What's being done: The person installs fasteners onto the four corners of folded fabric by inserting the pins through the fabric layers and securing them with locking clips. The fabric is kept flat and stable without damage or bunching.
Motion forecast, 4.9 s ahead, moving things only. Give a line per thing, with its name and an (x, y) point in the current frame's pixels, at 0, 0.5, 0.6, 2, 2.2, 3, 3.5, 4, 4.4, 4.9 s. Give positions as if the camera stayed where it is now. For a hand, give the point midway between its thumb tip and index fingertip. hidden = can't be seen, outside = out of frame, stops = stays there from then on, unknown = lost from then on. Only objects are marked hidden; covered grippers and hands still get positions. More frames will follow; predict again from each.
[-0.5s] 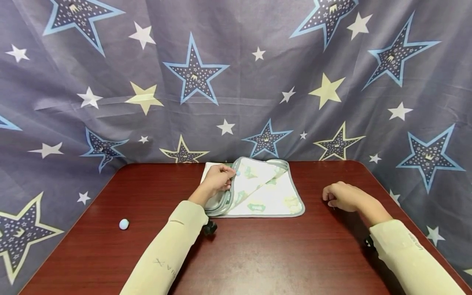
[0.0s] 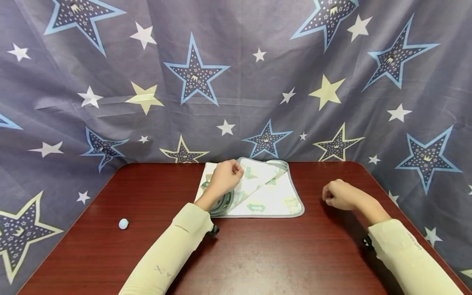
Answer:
folded bear-print fabric: (251, 190) (251, 190) (251, 190) (250, 188) (250, 188) (248, 182) (245, 182) stops
left hand: (236, 171) (251, 197) (252, 203) (251, 213) (251, 211) (251, 199) (248, 191) (245, 188) stops
right hand: (319, 200) (311, 194) (310, 194) (281, 189) (277, 188) (267, 188) (258, 197) (253, 207) (255, 198) (254, 193)

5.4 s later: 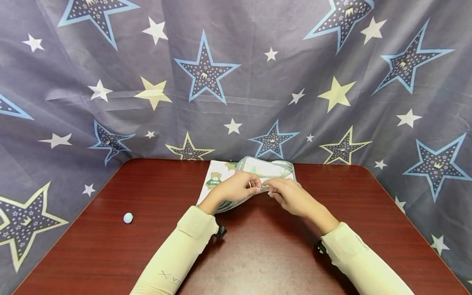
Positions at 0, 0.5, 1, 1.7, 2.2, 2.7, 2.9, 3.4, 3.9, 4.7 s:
left hand: (253, 189) (253, 191) (254, 191) (254, 192) (254, 192) (252, 192) (251, 190) (247, 188) (212, 196) (159, 213)

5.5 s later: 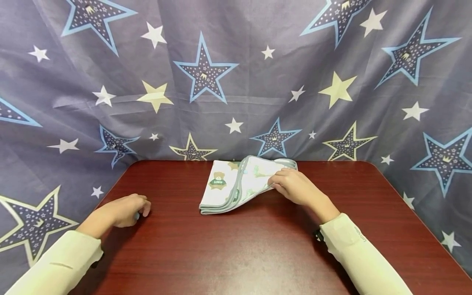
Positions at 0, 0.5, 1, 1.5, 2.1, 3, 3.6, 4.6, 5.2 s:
round light blue fastener cap: (137, 216) (140, 208) (147, 203) (168, 192) (196, 182) (231, 176) (247, 177) (262, 177) (263, 178)
left hand: (136, 216) (141, 209) (147, 204) (165, 191) (193, 183) (226, 176) (243, 177) (257, 178) (258, 179)

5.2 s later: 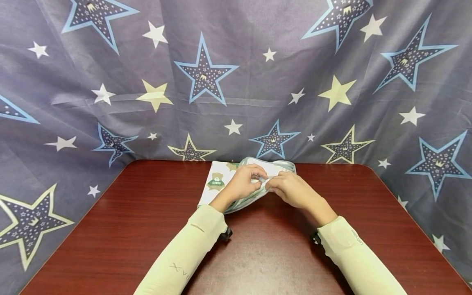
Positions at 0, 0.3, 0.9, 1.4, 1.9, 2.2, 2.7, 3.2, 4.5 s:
left hand: (257, 180) (258, 181) (257, 181) (258, 181) (258, 182) (252, 189) (249, 196) (251, 203) (253, 215)
right hand: (263, 190) (263, 190) (262, 187) (262, 186) (263, 186) (264, 187) (267, 188) (276, 197) (285, 216)

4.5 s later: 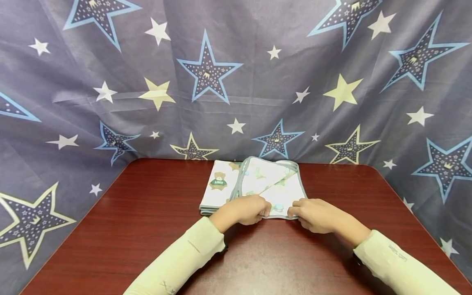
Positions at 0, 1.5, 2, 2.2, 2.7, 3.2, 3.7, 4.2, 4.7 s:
left hand: (256, 216) (237, 173) (238, 172) (237, 171) (242, 169) (248, 169) (260, 173) (270, 185) (272, 192)
right hand: (289, 217) (265, 178) (260, 169) (258, 170) (258, 170) (263, 167) (270, 162) (281, 164) (284, 174)

